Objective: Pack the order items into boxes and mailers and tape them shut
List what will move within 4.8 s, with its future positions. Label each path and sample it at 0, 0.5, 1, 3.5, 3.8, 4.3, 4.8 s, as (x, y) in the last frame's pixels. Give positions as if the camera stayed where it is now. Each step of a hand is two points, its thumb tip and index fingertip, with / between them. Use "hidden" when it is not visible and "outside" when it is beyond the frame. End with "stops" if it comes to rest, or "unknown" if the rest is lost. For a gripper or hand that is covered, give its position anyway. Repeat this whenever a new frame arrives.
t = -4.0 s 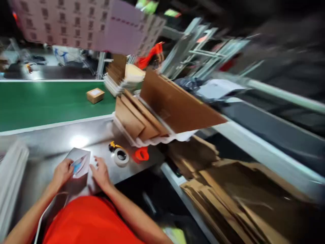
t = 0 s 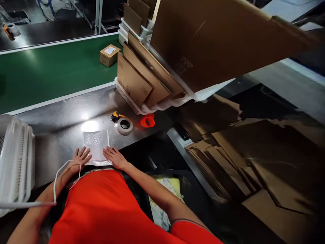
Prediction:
white bubble mailer: (96, 146) (94, 146) (93, 144) (78, 138) stops
shipping label: hidden hidden hidden (67, 160) (70, 154) (69, 152) (78, 161)
left hand: (86, 163)/(91, 156) (85, 164)/(88, 160) (86, 158)/(87, 159) (52, 149)/(49, 141) (63, 146)/(65, 144) (69, 148)/(73, 150) (76, 149)/(78, 154)
right hand: (111, 160)/(102, 154) (108, 161)/(103, 159) (105, 154)/(104, 154) (55, 147)/(58, 150) (67, 146)/(64, 147) (70, 148)/(68, 150) unknown

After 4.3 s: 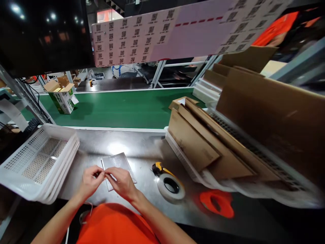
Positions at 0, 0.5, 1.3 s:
shipping label: (103, 176) (106, 191) (122, 181)
left hand: (105, 173)/(106, 176) (110, 177)/(107, 184) (100, 201)/(98, 202)

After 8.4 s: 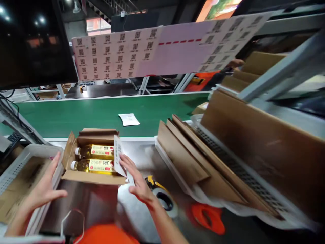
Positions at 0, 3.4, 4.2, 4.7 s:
green and white carton of bottles: (94, 160) (96, 159) (97, 171) (90, 181)
yellow tape dispenser with tape roll: (161, 197) (161, 197) (148, 165) (115, 153)
left hand: (65, 188)/(64, 158) (100, 161)/(91, 145) (99, 169)/(93, 150) (91, 138)/(100, 149)
right hand: (125, 189)/(118, 161) (143, 180)/(140, 172) (152, 172)/(151, 156) (121, 155)/(109, 144)

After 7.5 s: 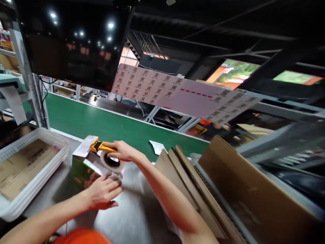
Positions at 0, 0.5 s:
green and white carton of bottles: (91, 168) (88, 163)
left hand: (120, 206)/(122, 189) (105, 187)/(108, 188)

